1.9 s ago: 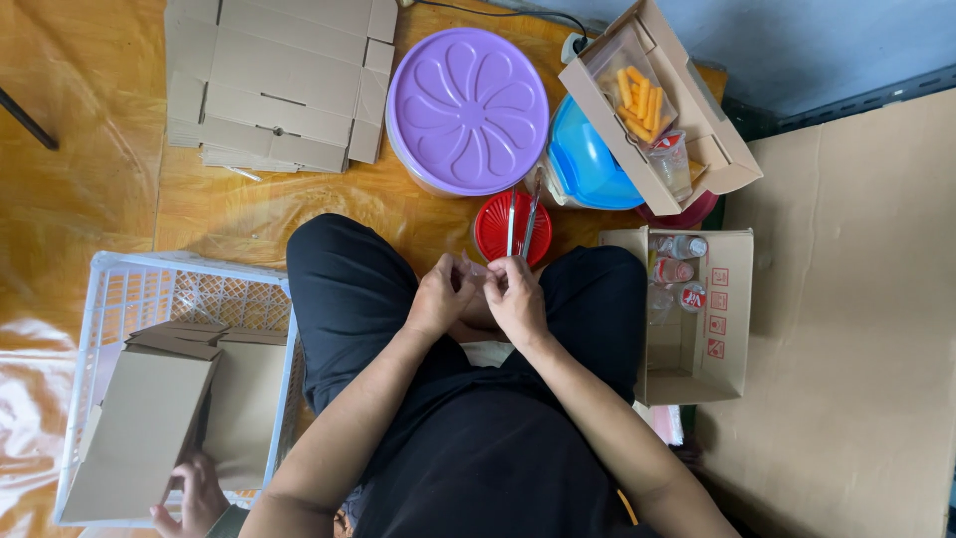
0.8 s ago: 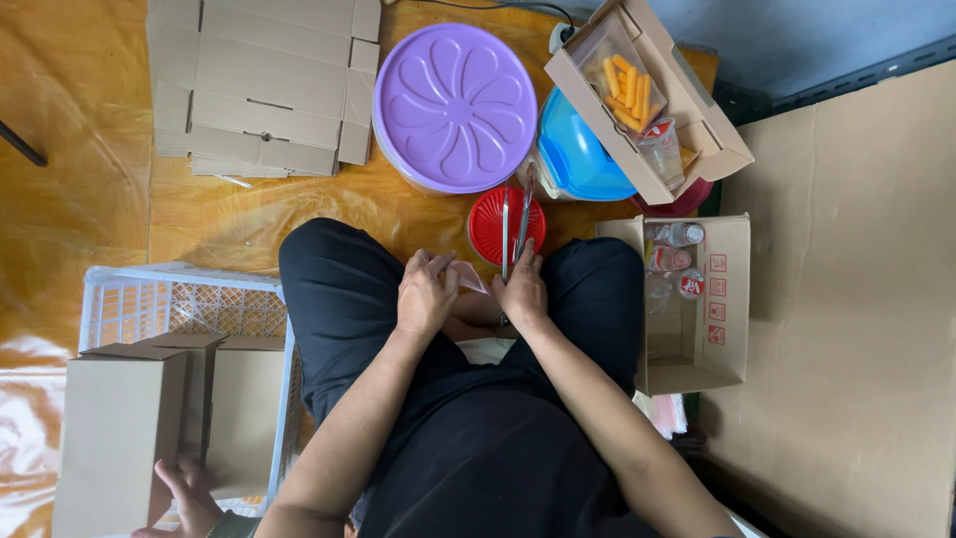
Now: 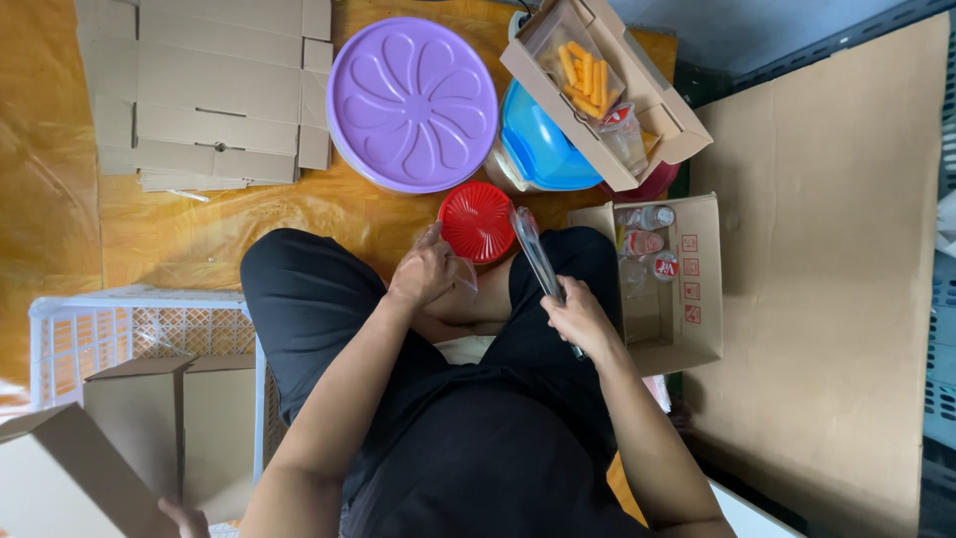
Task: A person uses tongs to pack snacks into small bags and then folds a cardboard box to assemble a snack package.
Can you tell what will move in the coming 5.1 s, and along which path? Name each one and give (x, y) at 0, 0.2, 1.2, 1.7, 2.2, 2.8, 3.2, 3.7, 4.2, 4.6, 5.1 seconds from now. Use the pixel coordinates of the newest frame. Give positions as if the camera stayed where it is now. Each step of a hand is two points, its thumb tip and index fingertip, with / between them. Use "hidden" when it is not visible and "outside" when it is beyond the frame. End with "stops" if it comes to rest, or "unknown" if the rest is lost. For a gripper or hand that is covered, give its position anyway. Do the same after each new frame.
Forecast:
small clear zip bag: (463, 275) (457, 272) (451, 247) (444, 238) (438, 232) (420, 234) stops
metal tongs: (545, 276) (544, 277) (532, 275) (520, 264) (525, 266) (526, 263) (509, 251) (503, 245) (497, 252) stops
round red lid: (478, 223) (478, 223) (464, 213) (457, 209) (430, 208) (381, 231) stops
left hand: (454, 259)/(449, 260) (456, 258)/(455, 257) (426, 230)/(433, 230) (415, 227)/(422, 226) (415, 220)/(421, 223) (392, 231)/(384, 223) (392, 228)/(389, 222) (394, 230)/(391, 225) stops
right hand: (544, 302)/(553, 286) (546, 302)/(557, 285) (537, 301)/(538, 282) (523, 291)/(525, 274) (526, 292)/(528, 274) (542, 293)/(550, 266) (537, 272)/(535, 245) (538, 270)/(538, 246) (527, 276)/(528, 253) (527, 282)/(533, 259) (521, 282)/(530, 263)

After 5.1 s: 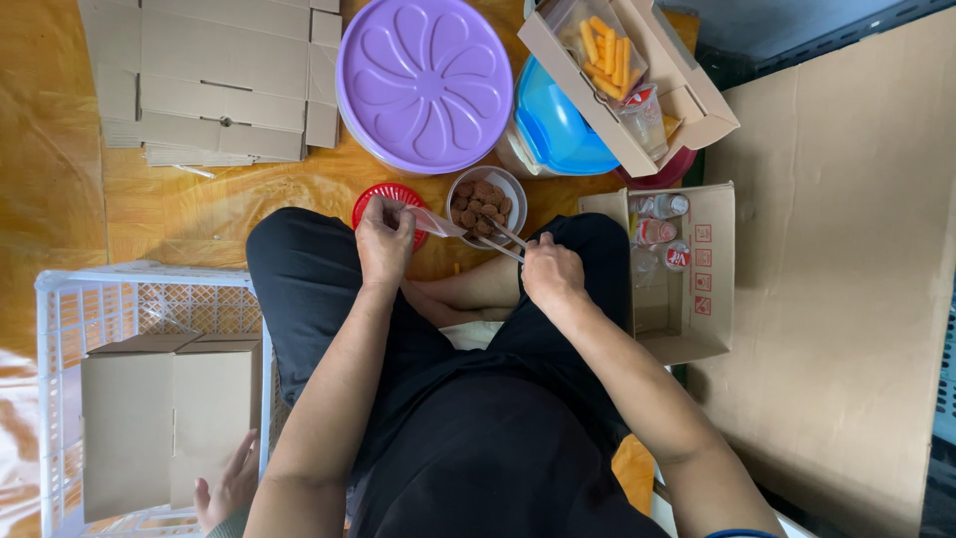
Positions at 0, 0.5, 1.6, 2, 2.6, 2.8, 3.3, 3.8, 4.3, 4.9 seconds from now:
metal tongs: (505, 241) (514, 242) (512, 241) (535, 247) (507, 262) (508, 262) (554, 244) (512, 227) (503, 225) (498, 221)
right hand: (529, 269)/(538, 250) (531, 269)/(547, 254) (531, 262)/(540, 251) (569, 286)/(568, 264) (554, 304)/(551, 280) (553, 304)/(551, 278) (584, 286)/(594, 256) (545, 249)/(539, 231) (534, 239)/(530, 231) (533, 234)/(529, 226)

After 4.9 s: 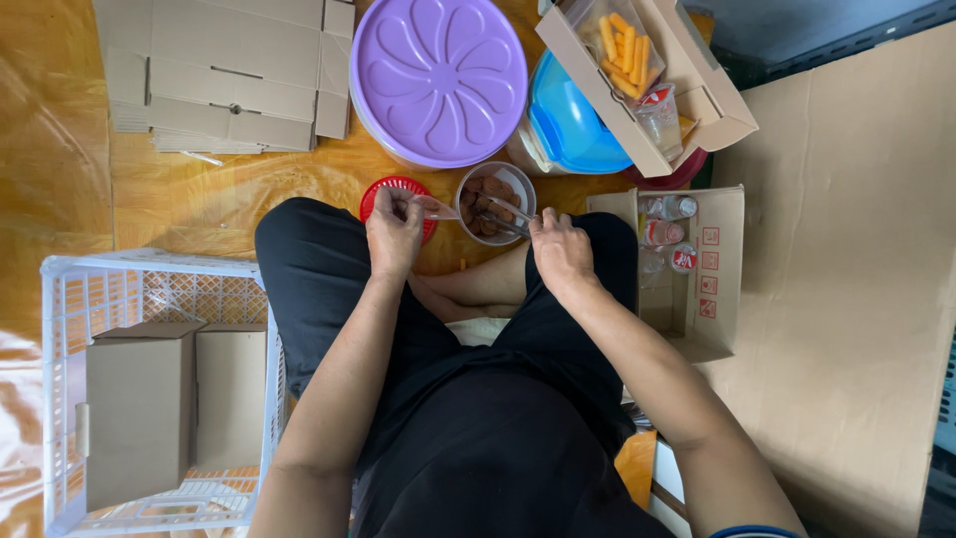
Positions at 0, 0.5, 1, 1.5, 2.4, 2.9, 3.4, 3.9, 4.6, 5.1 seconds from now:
metal tongs: (508, 217) (507, 215) (510, 222) (549, 249) (551, 237) (509, 218) (510, 212) (524, 221) (515, 258) (560, 235)
right hand: (543, 231)/(538, 222) (545, 232)/(539, 224) (545, 245)/(541, 231) (592, 293)/(585, 264) (586, 279)/(587, 247) (543, 242)/(538, 225) (542, 230)/(539, 218) (549, 253)/(553, 231) (560, 296)/(551, 269) (590, 277)/(595, 248)

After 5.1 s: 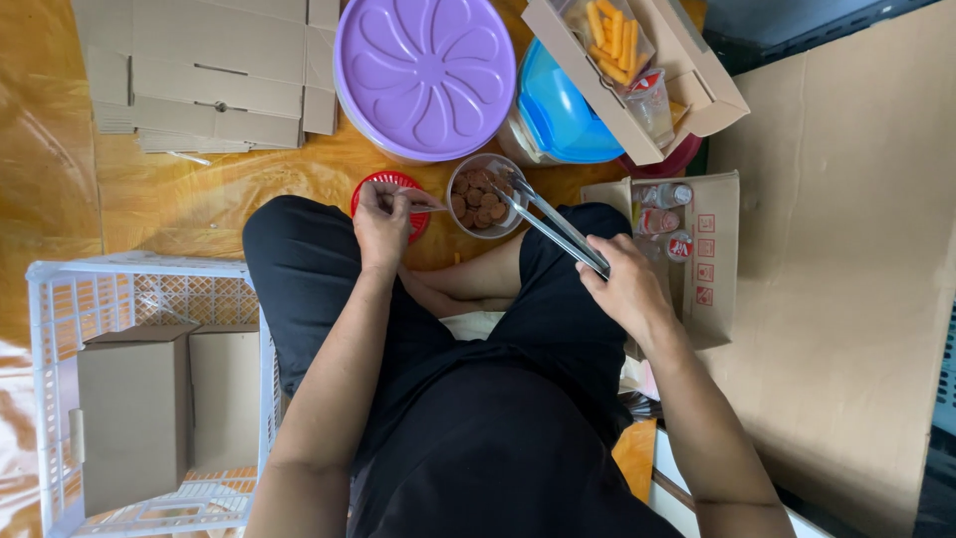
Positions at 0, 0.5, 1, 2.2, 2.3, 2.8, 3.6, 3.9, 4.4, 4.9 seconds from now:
small clear zip bag: (418, 200) (418, 202) (420, 204) (420, 204) (420, 204) (421, 203) (423, 204) (420, 204) (381, 207) (330, 194)
metal tongs: (553, 227) (504, 212) (498, 207) (501, 209) (501, 208) (529, 219) (505, 242) (516, 234) (479, 99) (426, 38)
left hand: (396, 197)/(393, 193) (395, 200)/(394, 194) (397, 202)/(395, 194) (401, 202)/(399, 195) (400, 202)/(398, 194) (400, 202)/(398, 195) (410, 198)/(406, 197) (408, 198)/(407, 197) (358, 201)/(356, 197) (305, 186)/(304, 186)
right hand: (584, 268)/(588, 239) (525, 234)/(533, 225) (521, 223)/(530, 219) (523, 229)/(533, 224) (524, 229)/(534, 222) (560, 249)/(561, 235) (558, 278)/(548, 252) (556, 279)/(553, 248) (496, 172)/(508, 141) (437, 119)/(459, 87)

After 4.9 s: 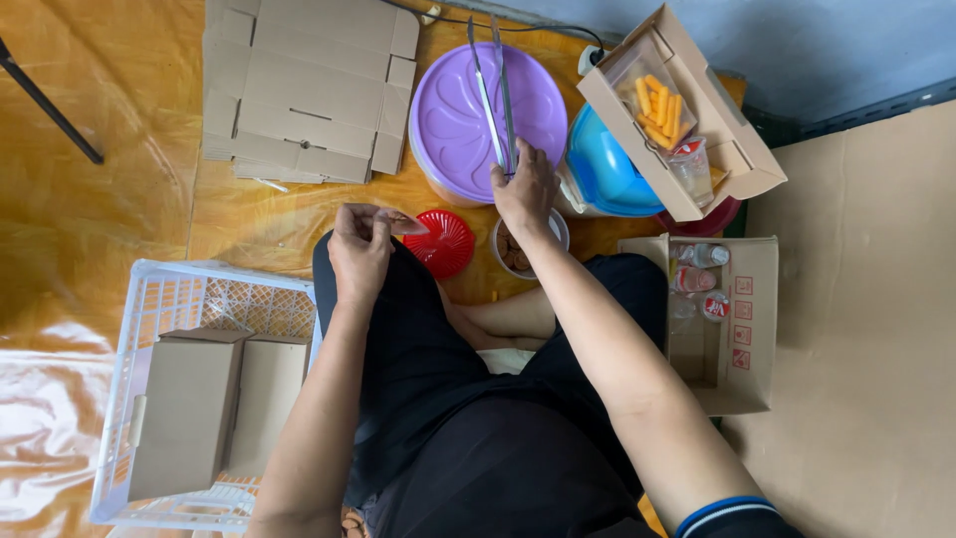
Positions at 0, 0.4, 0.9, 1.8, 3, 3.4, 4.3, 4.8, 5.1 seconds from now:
small clear zip bag: (397, 223) (398, 216) (397, 229) (398, 218) (387, 221) (430, 236) (509, 271) (512, 274) (521, 272)
metal tongs: (493, 99) (501, 120) stops
round red lid: (438, 244) (438, 244) (438, 244) (428, 240) (534, 233) stops
left hand: (377, 214)/(376, 214) (377, 209)/(375, 207) (376, 220)/(373, 220) (374, 213)/(373, 212) (368, 213)/(367, 213) (414, 222)/(411, 224) (492, 246)/(490, 248) (498, 253)/(496, 252) (514, 264)/(513, 260)
right hand: (495, 167)/(517, 140) (452, 258)/(453, 258) (453, 259)/(460, 271) (445, 249)/(454, 239) (510, 273)/(514, 263) (487, 275)/(501, 245) (532, 257)/(530, 254) (536, 259)/(536, 257) (549, 256)/(547, 255)

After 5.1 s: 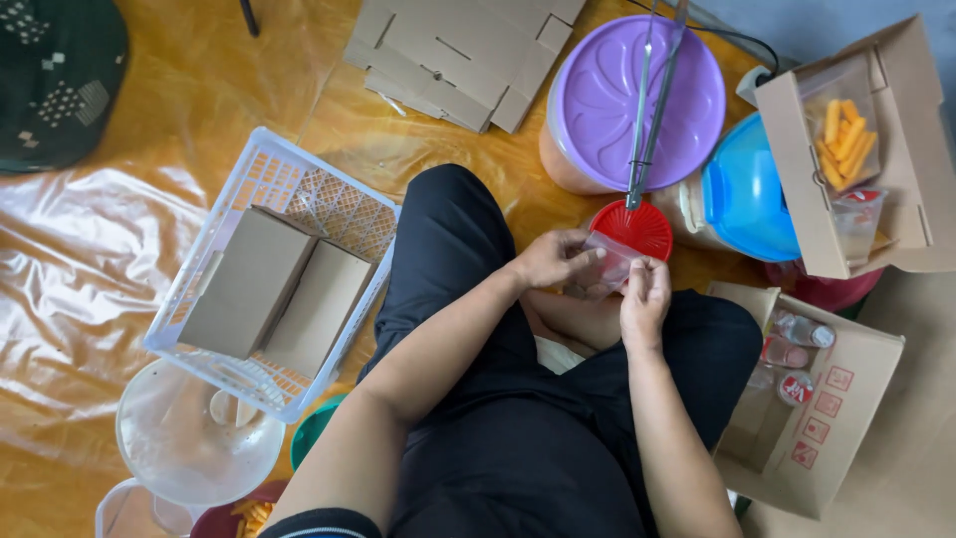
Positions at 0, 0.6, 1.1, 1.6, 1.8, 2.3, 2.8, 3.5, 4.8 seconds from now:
small clear zip bag: (606, 266) (582, 268) (658, 265) (861, 202) (871, 140) (831, 100) (847, 89) (837, 82) (782, 127)
open cardboard snack box: (857, 149) (857, 149) (857, 149) (857, 149) (857, 149) (857, 149) (857, 149) (879, 161) (838, 184)
left hand: (607, 253)/(606, 250) (583, 240)/(585, 243) (589, 238)/(589, 243) (587, 243)/(585, 245) (585, 245)/(584, 247) (582, 249)/(580, 252) (582, 251)/(579, 253) (578, 246)/(576, 250) (748, 129)/(735, 101)
right hand: (640, 262)/(637, 261) (629, 262)/(613, 249) (687, 265)/(683, 259) (912, 203)/(898, 198) (917, 157)/(905, 152) (857, 134)/(861, 138) (814, 148)/(873, 103) (785, 145)/(820, 108) (866, 270)/(891, 257)

